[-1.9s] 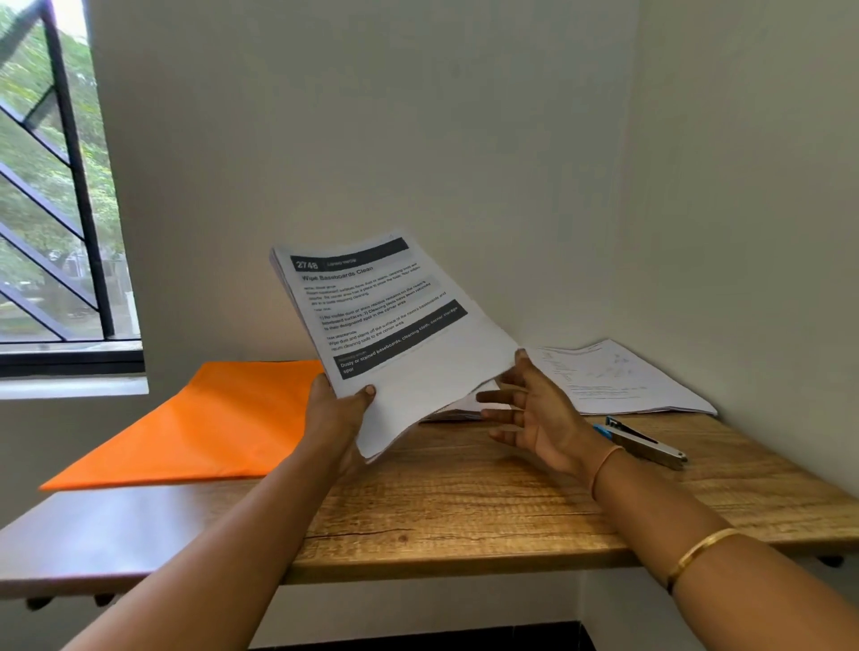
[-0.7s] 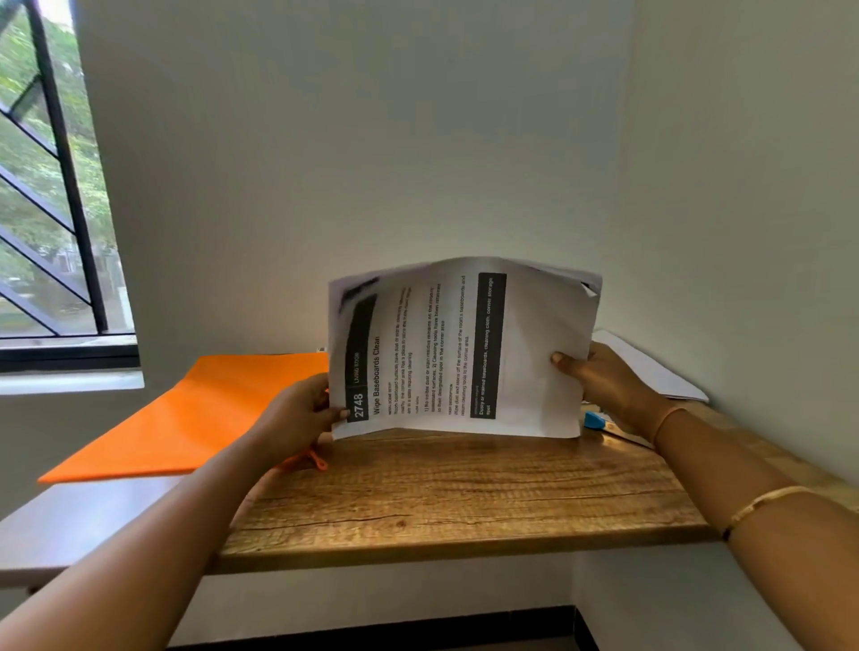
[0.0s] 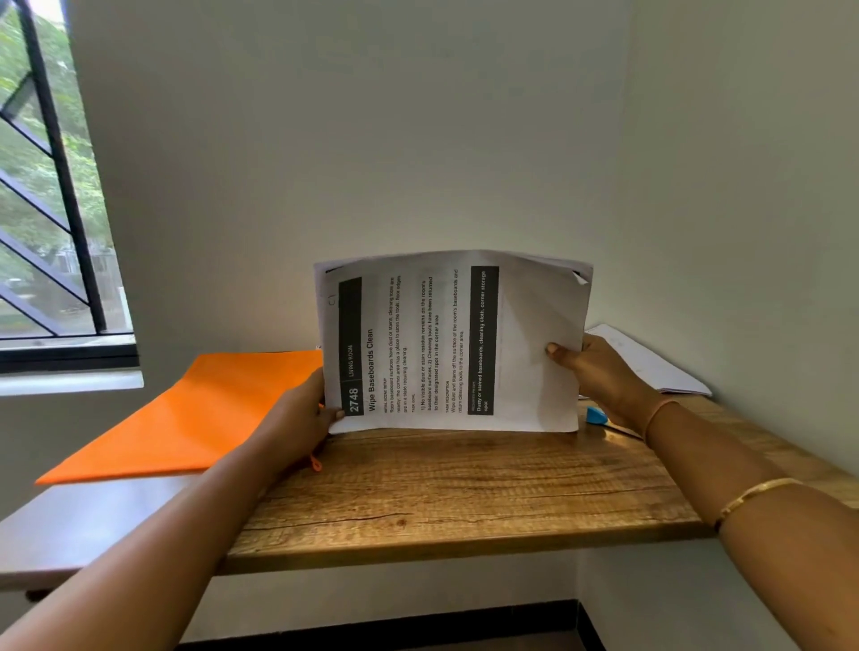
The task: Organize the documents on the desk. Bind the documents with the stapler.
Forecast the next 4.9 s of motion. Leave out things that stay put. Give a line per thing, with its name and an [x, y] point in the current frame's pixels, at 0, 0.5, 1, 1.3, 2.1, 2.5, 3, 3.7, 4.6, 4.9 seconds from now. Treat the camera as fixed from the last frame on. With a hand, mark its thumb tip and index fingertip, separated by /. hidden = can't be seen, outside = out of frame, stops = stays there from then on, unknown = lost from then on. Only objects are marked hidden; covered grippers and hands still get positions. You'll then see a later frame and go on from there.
paper packet with black printed bands: [451, 345] [449, 319] [456, 325] [456, 343] [443, 376] [447, 376] [449, 378] [450, 364] stops
silver and blue stapler: [603, 420] [603, 420] [603, 420] [603, 420] [603, 420] [603, 420] [593, 428] [392, 405] [380, 389] [377, 382]
left hand: [340, 404]/[346, 374] [330, 380]/[328, 356] [343, 378]/[348, 364] [353, 377]/[356, 375] [351, 398]/[349, 394] [356, 400]/[351, 396] [362, 397]/[359, 394] [370, 370]/[374, 362] [375, 362]/[371, 355] [372, 357]/[367, 352]
right hand: [547, 337]/[540, 336] [547, 318]/[540, 313] [550, 328]/[549, 324] [548, 343]/[552, 341] [532, 360]/[546, 372] [577, 398]/[603, 378] [581, 430]/[611, 432] [384, 376]/[370, 411] [379, 372]/[372, 389] [381, 370]/[364, 386]

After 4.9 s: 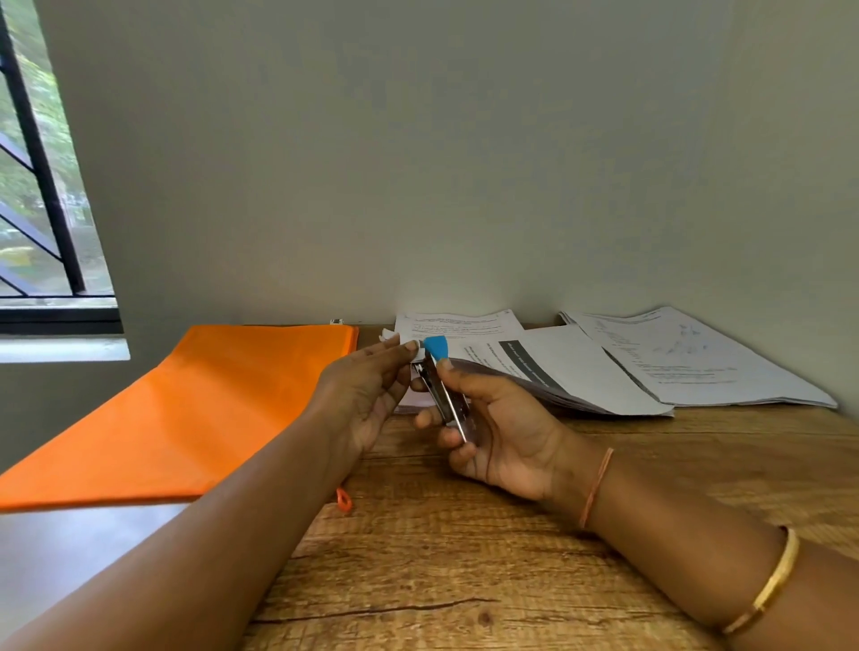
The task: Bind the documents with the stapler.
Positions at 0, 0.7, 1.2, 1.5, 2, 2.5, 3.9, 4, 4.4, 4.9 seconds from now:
paper packet with black printed bands: [526, 366] [525, 367] [531, 368] [534, 367] [535, 366] [533, 365] [486, 362] [469, 360] [508, 372] [501, 328]
silver and blue stapler: [446, 393] [454, 381] [447, 385] [455, 381] [452, 397] [453, 400] [471, 470] [483, 465] stops
left hand: [417, 345]/[409, 338] [420, 345]/[411, 333] [425, 347]/[421, 337] [427, 351]/[423, 340] [441, 336]/[443, 353] [433, 336]/[433, 350] [400, 350]/[335, 330] [382, 360]/[316, 316] [427, 308]/[415, 321] [432, 334]/[449, 321]
right hand: [434, 366]/[410, 387] [459, 350]/[426, 385] [442, 357]/[418, 379] [444, 354]/[427, 379] [436, 364]/[421, 384] [434, 368]/[422, 385] [446, 426]/[430, 414] [469, 383]/[451, 382] [560, 381]/[552, 369] [577, 344]/[605, 311]

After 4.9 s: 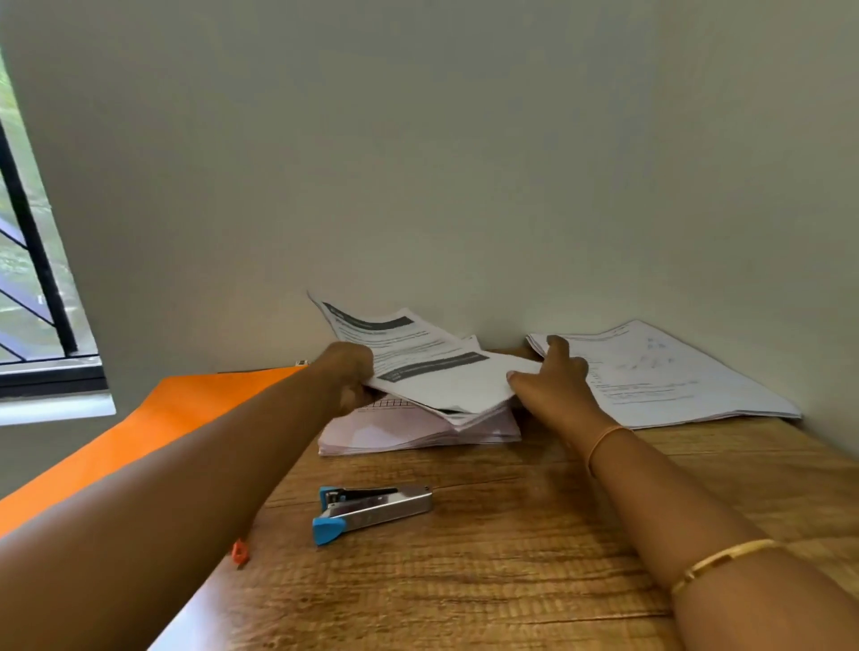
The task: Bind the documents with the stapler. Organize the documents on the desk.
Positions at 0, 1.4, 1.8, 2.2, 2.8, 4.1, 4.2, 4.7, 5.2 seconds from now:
paper packet with black printed bands: [423, 362] [410, 392] [413, 388] [404, 389] stops
stack of printed exam papers: [658, 378] [658, 378] [658, 378] [658, 378] [637, 373] [563, 311] [563, 303] [561, 330] [549, 324]
math sheet with diagonal handwriting: [654, 375] [654, 375] [654, 375] [654, 375] [638, 370] [565, 306] [565, 297] [567, 324] [560, 309]
left hand: [368, 372]/[387, 357] [372, 454]/[340, 440] [373, 448]/[337, 434] [458, 407]/[433, 356] [619, 373]/[581, 366] [490, 388]/[473, 364] [494, 385]/[473, 359] [529, 383]/[506, 351] [503, 356]/[503, 347]
right hand: [510, 372]/[542, 335] [462, 436]/[467, 411] [461, 431]/[465, 405] [563, 381]/[566, 371] [681, 403]/[684, 388] [646, 332]/[638, 317] [647, 326]/[636, 311] [634, 336]/[625, 332] [643, 327]/[630, 322]

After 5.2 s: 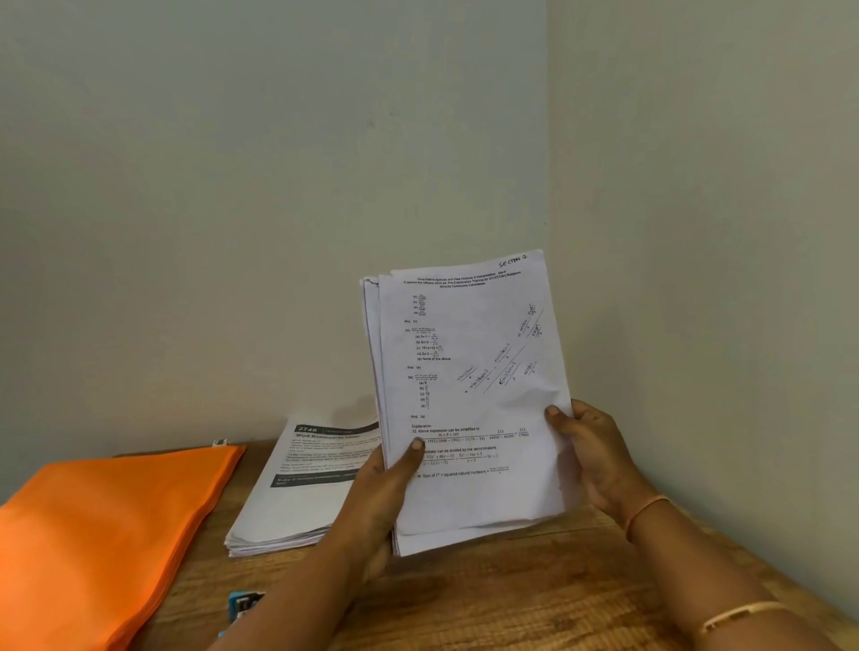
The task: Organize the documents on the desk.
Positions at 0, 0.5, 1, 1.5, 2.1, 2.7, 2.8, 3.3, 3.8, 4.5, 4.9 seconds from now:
stack of printed exam papers: [470, 405] [471, 402] [473, 404] [461, 407] [315, 378] [293, 374] [296, 375] [320, 399] [318, 405] [290, 413] [303, 411]
math sheet with diagonal handwriting: [476, 396] [479, 391] [488, 398] [498, 402] [509, 491] [451, 520] [446, 573] stops
printed question sheet: hidden hidden hidden hidden [312, 379] [275, 378] [277, 379] [308, 400] [326, 395] [436, 384] [518, 478]
left hand: [426, 443]/[426, 432] [429, 446]/[440, 453] [424, 433]/[431, 439] [424, 452]/[419, 445] [270, 424]/[274, 421] [248, 435]/[253, 430] [250, 435]/[255, 428] [272, 444]/[275, 436] [251, 435]/[257, 431] [241, 437]/[251, 433] [236, 438]/[247, 435]
right hand: [545, 411]/[534, 408] [548, 409]/[537, 396] [555, 416]/[541, 399] [571, 425]/[552, 413] [588, 471]/[576, 477] [519, 427]/[519, 430] [467, 409]/[466, 418] [406, 434]/[409, 428] [411, 432]/[408, 428] [523, 411]/[515, 411] [570, 470]/[603, 461]

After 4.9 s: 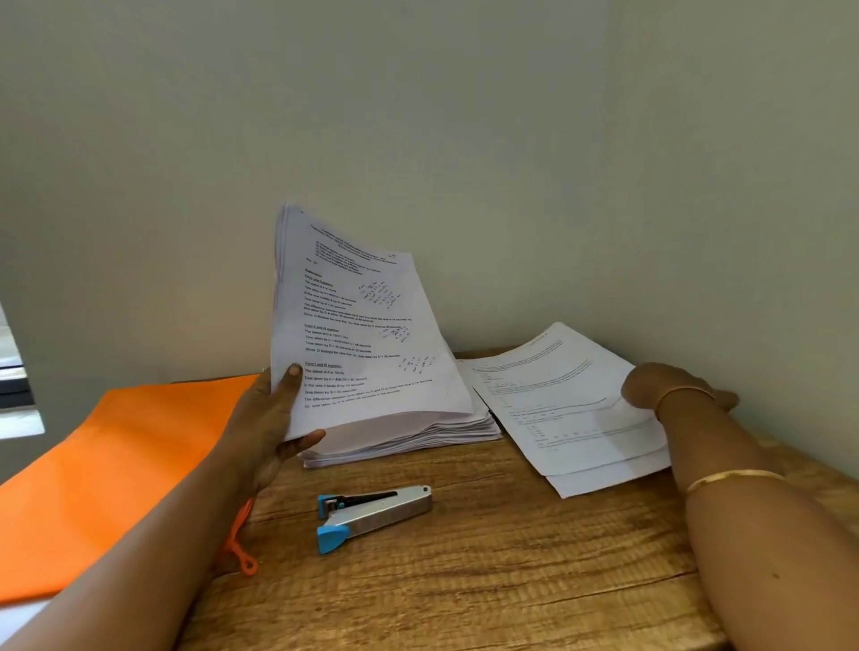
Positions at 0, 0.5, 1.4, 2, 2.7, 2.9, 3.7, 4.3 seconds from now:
stack of printed exam papers: [360, 333] [363, 331] [391, 313] [398, 320] [379, 321] [378, 323] [391, 318] [394, 325]
printed question sheet: [564, 400] [581, 387] [617, 395] [617, 395] hidden hidden hidden hidden
solution sheet with blue notes: [362, 330] [366, 328] [393, 308] [408, 313] [567, 385] [585, 395] [618, 393] [618, 393]
question sheet with Hindi text: hidden hidden hidden hidden [382, 317] [380, 319] [393, 313] [406, 317]
left hand: [298, 359]/[305, 358] [302, 361]/[306, 359] [318, 355]/[333, 350] [322, 353]/[340, 350] [310, 355]/[321, 353] [310, 356]/[321, 354] [320, 355]/[332, 352] [325, 353]/[335, 349]
right hand: [620, 392]/[649, 384] [508, 440]/[527, 399] [468, 341]/[473, 343] [487, 343]/[482, 346] [633, 370]/[635, 368] [642, 377]/[650, 371] [477, 331]/[470, 351] [488, 347]/[480, 354]

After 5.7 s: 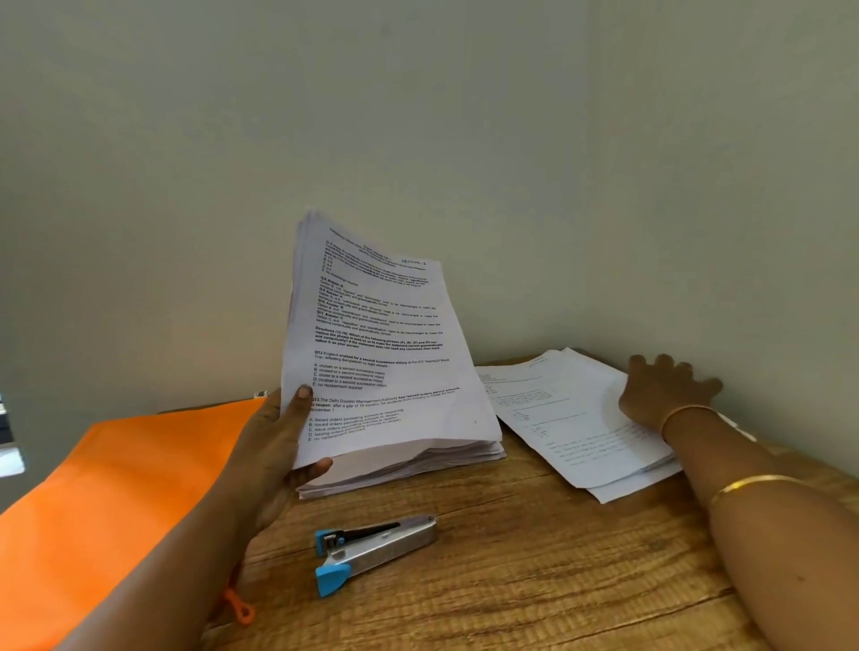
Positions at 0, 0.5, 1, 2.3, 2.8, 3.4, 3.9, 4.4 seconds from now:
stack of printed exam papers: [380, 349] [380, 350] [393, 345] [375, 347] [376, 346] [387, 332] [408, 354] [416, 345]
question sheet with Hindi text: [580, 416] [624, 404] [622, 408] hidden hidden hidden hidden hidden
question sheet with bold paragraphs: [383, 346] [383, 346] [401, 344] [574, 412] [593, 393] [641, 397] stops
left hand: [307, 382]/[319, 375] [309, 382]/[321, 379] [320, 381]/[335, 377] [305, 382]/[319, 374] [303, 382]/[318, 375] [312, 379]/[326, 373] [343, 392]/[341, 380] [322, 383]/[336, 375]
right hand: [630, 389]/[638, 364] [509, 412]/[527, 392] [476, 373]/[480, 380] [636, 390]/[642, 384] [494, 444]/[513, 409] [489, 348]/[489, 340] [480, 367]/[471, 360] [496, 370]/[487, 366]

